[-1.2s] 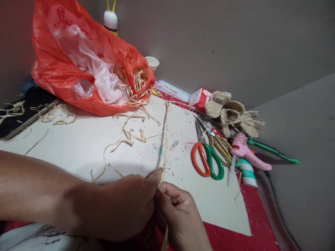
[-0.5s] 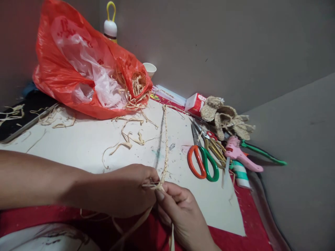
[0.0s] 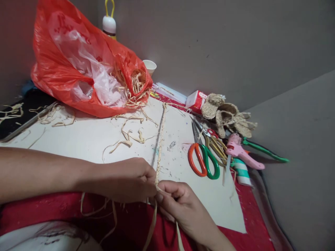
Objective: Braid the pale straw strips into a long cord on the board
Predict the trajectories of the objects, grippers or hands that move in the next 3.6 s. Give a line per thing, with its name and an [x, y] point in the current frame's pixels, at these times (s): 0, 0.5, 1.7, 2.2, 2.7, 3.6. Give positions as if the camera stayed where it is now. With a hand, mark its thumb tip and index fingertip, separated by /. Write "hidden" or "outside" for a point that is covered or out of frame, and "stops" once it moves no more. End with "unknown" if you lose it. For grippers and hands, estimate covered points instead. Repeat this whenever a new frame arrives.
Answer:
pale braided straw cord with loose ends: [159, 160] [158, 159] [161, 159] [163, 160] [167, 163] [163, 162]
left hand: [152, 192]/[144, 194] [153, 194]/[144, 194] [155, 191]/[142, 201] [158, 192]/[149, 203] [181, 195]/[163, 213] [151, 190]/[142, 195]
right hand: [155, 189]/[161, 209] [154, 192]/[161, 210] [152, 208]/[150, 218] [139, 227]/[136, 240] [158, 198]/[147, 183] [156, 189]/[165, 215]

